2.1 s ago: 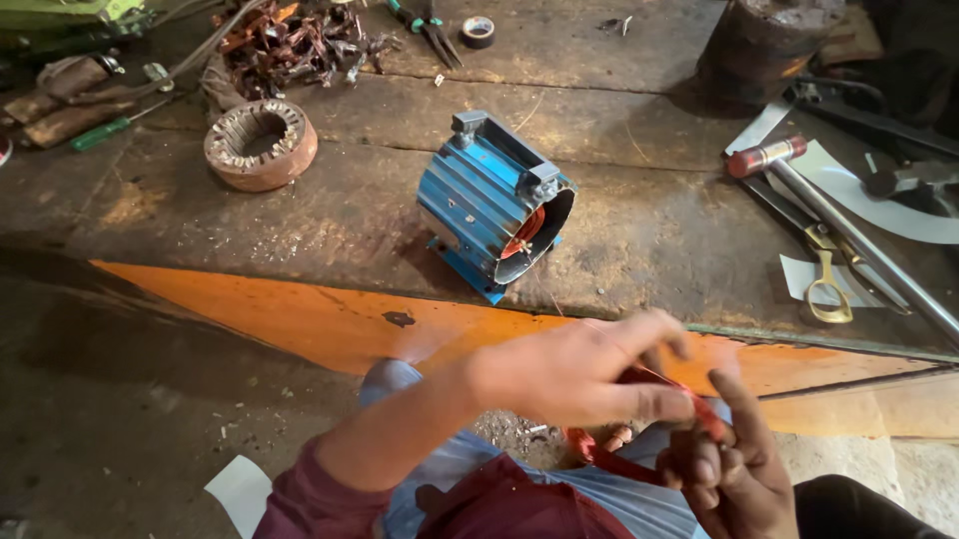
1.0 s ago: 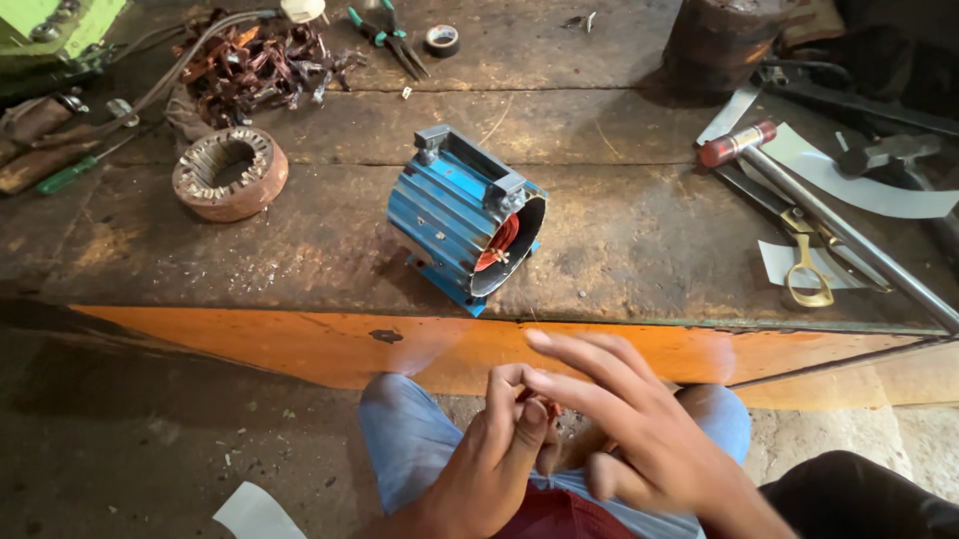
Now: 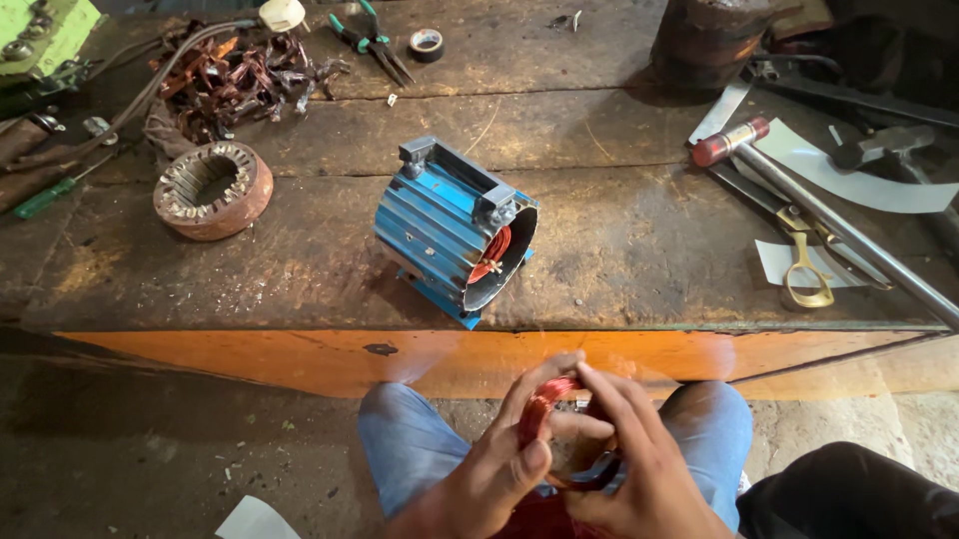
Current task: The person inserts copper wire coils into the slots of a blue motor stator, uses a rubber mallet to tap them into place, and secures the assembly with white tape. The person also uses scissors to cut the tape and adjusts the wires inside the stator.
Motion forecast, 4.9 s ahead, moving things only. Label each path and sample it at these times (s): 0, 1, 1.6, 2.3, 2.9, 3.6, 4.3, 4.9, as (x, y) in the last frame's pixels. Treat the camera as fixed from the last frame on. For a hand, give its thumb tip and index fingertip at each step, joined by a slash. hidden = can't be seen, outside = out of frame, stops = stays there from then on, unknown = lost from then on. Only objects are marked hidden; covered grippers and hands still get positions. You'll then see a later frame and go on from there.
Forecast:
copper wire coil: (569, 431) (531, 374) (545, 320) (581, 270) (519, 255) (519, 263) (536, 263) (539, 264)
left hand: (540, 451)/(573, 374) (499, 391)/(515, 387) (414, 244)/(423, 264) (393, 226)/(407, 206) (412, 217)/(427, 210) (458, 226)/(474, 200) (458, 207)/(476, 179) (448, 222)/(468, 194)
right hand: (574, 496)/(589, 372) (508, 416)/(552, 343) (538, 360)/(550, 379) (564, 314)/(585, 306) (516, 271)/(522, 256) (517, 274)/(523, 262) (510, 283)/(515, 268) (519, 288)/(523, 273)

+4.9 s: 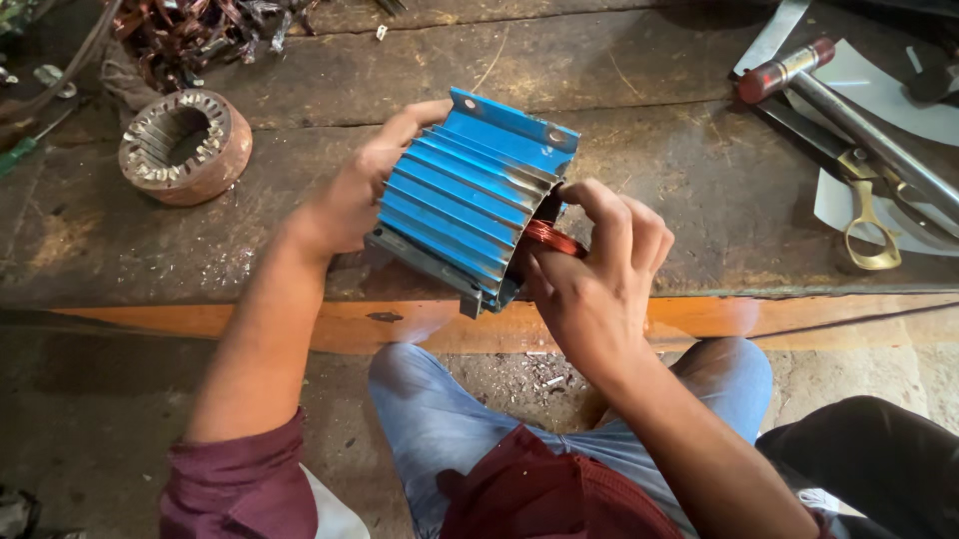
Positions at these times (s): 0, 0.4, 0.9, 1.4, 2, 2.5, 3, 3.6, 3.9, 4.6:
blue motor stator housing: (470, 202) (467, 201) (465, 197) (459, 198) (446, 219) stops
copper wire coil: (551, 240) (552, 237) (533, 233) (529, 230) (506, 249) stops
brass-handled scissors: (857, 175) (857, 175) (857, 175) (857, 175) (857, 175) (857, 175) (820, 321) (677, 380) (697, 350) (752, 301)
white insulation paper strip: (866, 214) (866, 214) (866, 214) (866, 214) (866, 214) (819, 277) (762, 217) (717, 217) (781, 252) (730, 205)
left hand: (444, 191)/(466, 156) (433, 154)/(458, 133) (431, 154)/(452, 154) (429, 183)/(447, 162) (450, 245)/(450, 238) (758, 313)/(772, 290) (689, 229)/(693, 204) (680, 235)/(679, 206) (700, 257)/(704, 231) (685, 214)/(675, 196)
right hand: (529, 266)/(533, 251) (521, 255)/(540, 254) (536, 269)/(523, 250) (535, 280)/(528, 238) (826, 281)/(852, 245) (838, 323)/(852, 306) (836, 372)/(793, 367) (657, 460)/(642, 428) (668, 424)/(659, 412) (743, 371)/(734, 348)

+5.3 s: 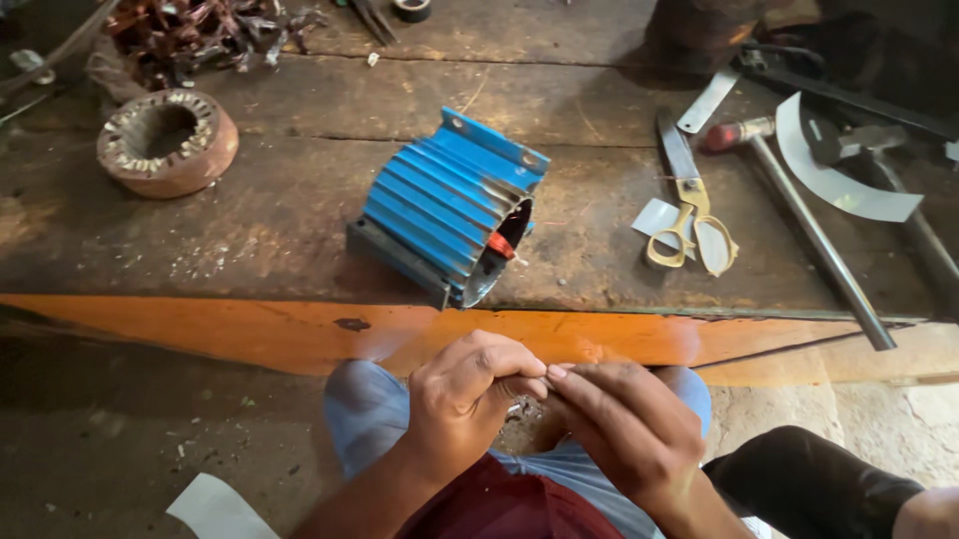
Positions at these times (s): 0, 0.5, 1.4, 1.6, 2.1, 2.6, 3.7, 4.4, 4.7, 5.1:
blue motor stator housing: (450, 210) (450, 210) (435, 204) (438, 201) (437, 200) (449, 209) (483, 169) (486, 160) stops
copper wire coil: (501, 244) (501, 244) (501, 244) (501, 244) (501, 244) (501, 244) (538, 200) (541, 189) stops
small white paper piece: (542, 380) (494, 284) hidden hidden hidden hidden hidden hidden hidden hidden
left hand: (542, 375)/(532, 362) (335, 273)/(325, 263) (399, 207)/(409, 189) (406, 212)/(412, 193) (405, 207)/(416, 188) (482, 318)/(347, 237) (465, 134)/(478, 114) (465, 130)/(479, 102) (466, 116)/(481, 103) (460, 110)/(474, 104)
right hand: (558, 392)/(564, 364) (516, 306)/(515, 294) (486, 247)/(492, 245) (484, 245)/(487, 233) (493, 245)/(479, 228) (560, 254)/(582, 205) (542, 212)/(543, 180) (544, 202)/(550, 170) (552, 198)/(549, 161) (544, 193)/(553, 163)

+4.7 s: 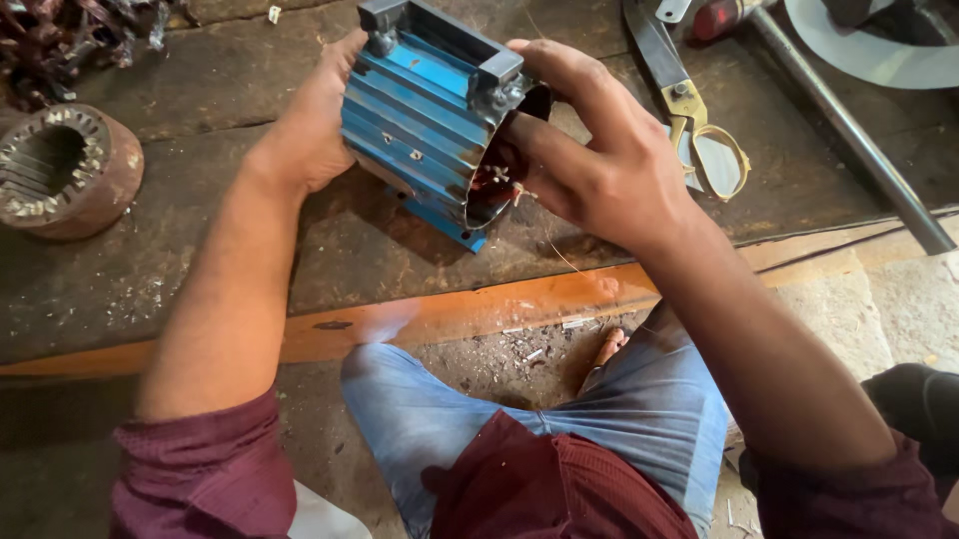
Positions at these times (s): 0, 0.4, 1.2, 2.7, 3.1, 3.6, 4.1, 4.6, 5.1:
blue motor stator housing: (437, 123) (433, 126) (435, 127) (423, 114) stops
copper wire coil: (503, 156) (501, 158) (508, 156) (509, 149) (508, 144) (504, 145) (509, 142) (515, 140) (522, 141)
left hand: (402, 73)/(418, 51) (395, 67)/(410, 55) (413, 85)/(410, 55) (378, 44)/(396, 48) (395, 63)/(403, 59) (395, 94)/(398, 80) (375, 37)/(399, 42) (394, 65)/(407, 50) (378, 47)/(393, 55)
right hand: (524, 160)/(509, 116) (512, 156)/(514, 117) (528, 139)/(528, 108) (520, 114)/(524, 94) (519, 124)/(519, 99) (519, 129)/(516, 94) (514, 124)/(515, 91) (526, 125)/(513, 78) (522, 122)/(523, 94)

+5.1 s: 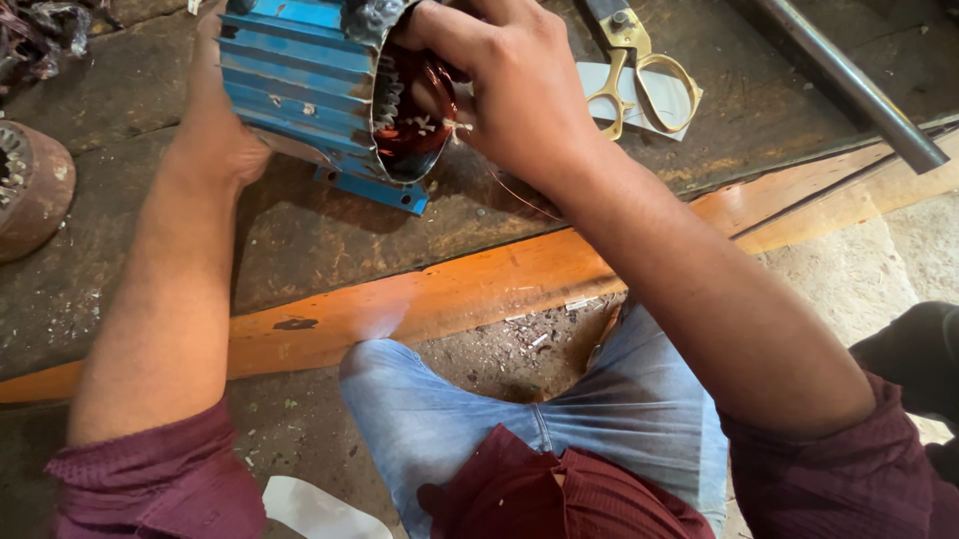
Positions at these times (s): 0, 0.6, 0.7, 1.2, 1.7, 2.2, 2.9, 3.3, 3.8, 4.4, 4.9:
copper wire coil: (432, 99) (439, 108) (440, 107) (413, 102) (409, 100) (410, 95) (414, 94) (414, 100) stops
left hand: (274, 21)/(293, 28) (290, 33)/(305, 29) (312, 49)/(318, 36) outside/(275, 5) (296, 41)/(301, 23) (277, 30)/(299, 16) (257, 1)/outside outside/(299, 8) (262, 13)/(294, 9) (276, 27)/outside outside
right hand: (432, 79)/(420, 43) (438, 63)/(433, 33) (433, 61)/(428, 33) (416, 84)/(397, 46) (418, 91)/(396, 43) (414, 93)/(394, 44) (427, 68)/(415, 35) (419, 70)/(417, 36) (430, 77)/(383, 38) (425, 87)/(394, 43) (419, 79)/(391, 34)

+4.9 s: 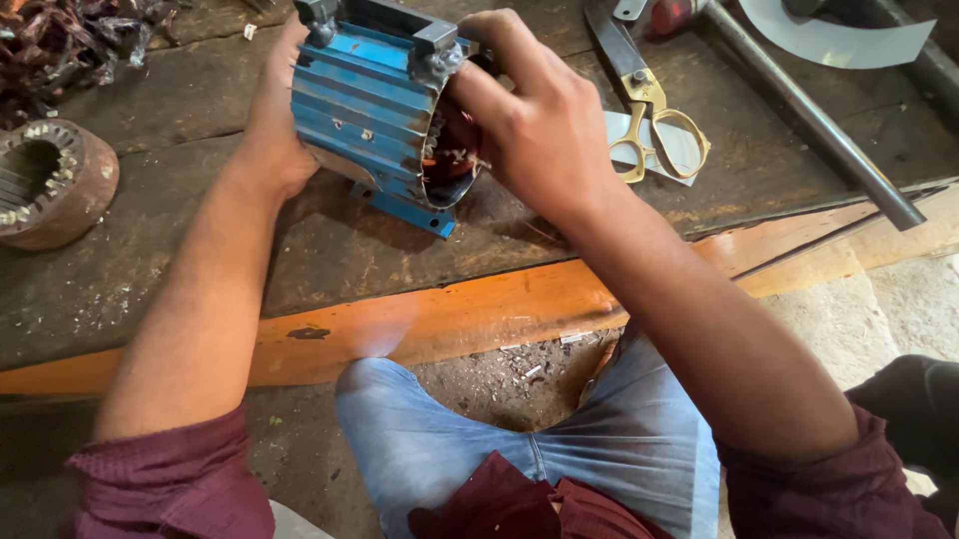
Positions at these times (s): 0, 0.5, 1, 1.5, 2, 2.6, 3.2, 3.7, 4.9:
copper wire coil: (458, 132) (456, 141) (456, 148) (457, 145) (457, 140) (451, 143) (456, 142) (459, 144) (439, 159)
left hand: (325, 24)/(354, 28) (333, 37)/(354, 42) (346, 53)/(362, 36) (347, 62)/(367, 51) (377, 82)/(376, 52) (373, 86)/(369, 45) (325, 46)/(355, 62) (351, 57)/(372, 61) (350, 42)/(356, 54)
right hand: (466, 112)/(449, 71) (473, 110)/(460, 74) (471, 127)/(446, 95) (469, 124)/(455, 99) (471, 125)/(452, 94) (476, 127)/(455, 99) (482, 127)/(452, 92) (473, 113)/(451, 65) (459, 199)/(436, 148)

